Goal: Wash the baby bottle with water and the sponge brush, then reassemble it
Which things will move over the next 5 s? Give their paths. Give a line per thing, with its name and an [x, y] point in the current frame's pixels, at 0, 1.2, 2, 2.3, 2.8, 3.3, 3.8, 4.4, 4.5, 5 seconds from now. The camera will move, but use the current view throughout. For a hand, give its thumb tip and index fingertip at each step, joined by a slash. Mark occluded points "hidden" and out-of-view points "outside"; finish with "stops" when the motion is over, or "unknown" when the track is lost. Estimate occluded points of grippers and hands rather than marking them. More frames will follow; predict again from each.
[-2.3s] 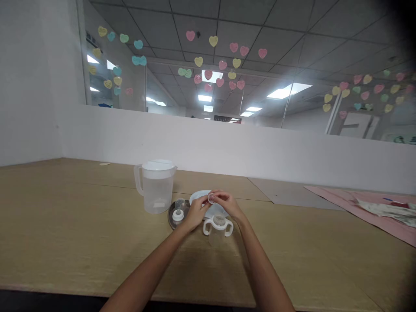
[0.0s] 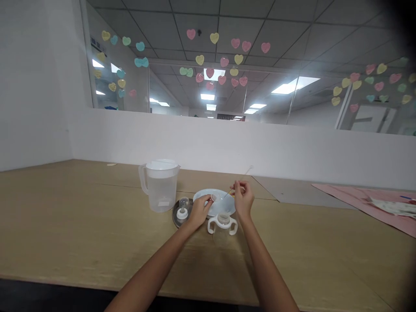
white collar with nipple: [182, 213] [182, 213] [182, 213] [182, 213] [189, 205] [197, 196] [213, 200] stops
weighted bottle straw: [218, 198] [218, 184] [220, 203] [221, 221] [220, 224] stops
left hand: [213, 199]/[216, 201] [213, 179]/[217, 177] [222, 200]/[225, 197] [216, 209]/[224, 208] [187, 204]/[189, 205] [191, 194]/[192, 189] [209, 199]/[209, 196] stops
right hand: [237, 183]/[236, 184] [240, 194]/[236, 195] [238, 196]/[234, 198] [238, 197]/[234, 199] [238, 197]/[234, 199] [237, 193]/[234, 196] [216, 195]/[214, 194] [215, 198]/[212, 196] [214, 198]/[212, 196] [214, 198]/[212, 193]

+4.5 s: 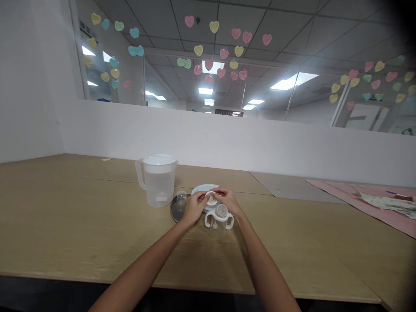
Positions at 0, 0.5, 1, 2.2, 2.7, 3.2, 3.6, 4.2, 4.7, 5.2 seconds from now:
white collar with nipple: [211, 198] [211, 197] [208, 198] [209, 198] [209, 194] [210, 196] [205, 190] [206, 196] [205, 197] [209, 192]
left hand: [210, 195]/[211, 194] [209, 195]/[210, 191] [207, 195]/[210, 192] [207, 196]/[210, 192] [208, 195]/[208, 189] [211, 195]/[210, 192] [207, 190]/[208, 187] [205, 189]/[210, 196] [203, 189]/[212, 194] [212, 195]/[208, 186]

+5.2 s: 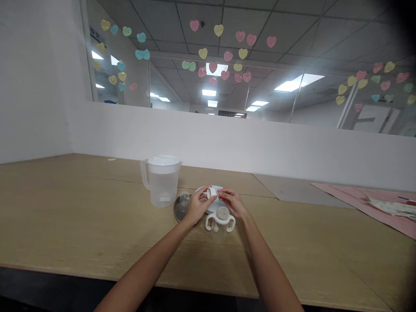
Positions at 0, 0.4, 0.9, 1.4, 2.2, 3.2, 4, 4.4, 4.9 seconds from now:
white collar with nipple: [213, 193] [229, 191] [227, 203] [226, 205] [222, 211] [221, 211] [219, 210] [218, 210] [216, 208]
left hand: [215, 196]/[212, 187] [221, 213]/[219, 196] [223, 213]/[223, 206] [222, 212]/[217, 202] [226, 225]/[221, 203] [224, 224]/[217, 204] [222, 222]/[214, 201] [220, 222]/[214, 200] [218, 220]/[212, 204]
right hand: [220, 194]/[220, 192] [237, 185]/[235, 184] [233, 194]/[233, 192] [230, 195]/[228, 193] [223, 201]/[221, 199] [223, 207]/[220, 200] [223, 206]/[216, 201] [218, 207]/[214, 202] [221, 198]/[221, 204]

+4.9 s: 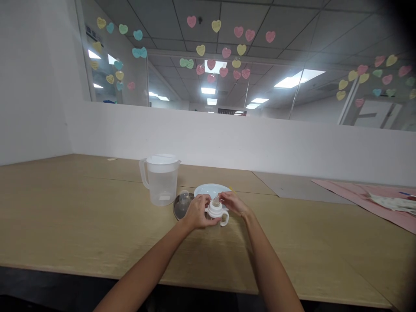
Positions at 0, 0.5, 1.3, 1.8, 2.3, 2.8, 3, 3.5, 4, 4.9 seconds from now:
clear bottle cap: [184, 198] [184, 198] [184, 198] [191, 194] [198, 191] [213, 201] [215, 202] [215, 201] stops
left hand: [218, 218]/[212, 202] [217, 218]/[211, 204] [217, 216]/[211, 206] [186, 198]/[189, 193] [199, 192]/[195, 182] [216, 208]/[219, 195] [218, 212]/[218, 196] [219, 211]/[218, 197] [220, 214]/[209, 188] [216, 216]/[213, 191]
right hand: [220, 196]/[220, 202] [220, 207]/[214, 196] [210, 207]/[219, 201] [211, 206]/[215, 200] [225, 189]/[215, 189] [219, 198]/[212, 192] [218, 200]/[212, 194] [219, 200]/[212, 194] [221, 203]/[221, 190] [216, 204]/[218, 192]

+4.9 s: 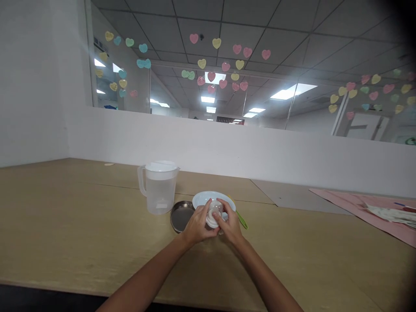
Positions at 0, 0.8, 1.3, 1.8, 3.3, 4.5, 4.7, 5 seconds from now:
white collar with nipple: [214, 215] [214, 215] [215, 216] [216, 214] [229, 200] [240, 197] [228, 201] [227, 203]
clear bottle cap: [215, 208] [215, 209] [215, 210] [216, 209] [233, 197] [244, 195] [233, 198] [232, 198]
left hand: [215, 227]/[212, 200] [217, 227]/[216, 202] [218, 227]/[215, 202] [218, 228]/[214, 202] [222, 231]/[217, 203] [223, 231]/[218, 205] stops
right hand: [215, 213]/[217, 201] [226, 215]/[217, 204] [223, 211]/[216, 209] [210, 219]/[216, 212] [228, 207]/[228, 194] [237, 199]/[239, 193] [228, 203]/[227, 196] [227, 205]/[226, 197]

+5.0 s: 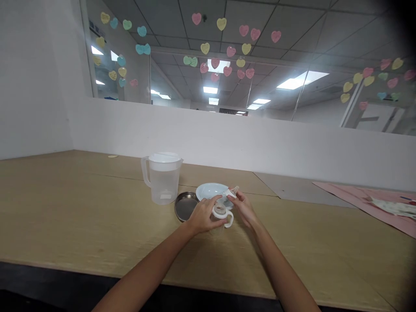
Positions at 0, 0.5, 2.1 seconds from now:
left hand: [226, 221]/[222, 197] [226, 221]/[223, 198] [176, 179]/[146, 175]

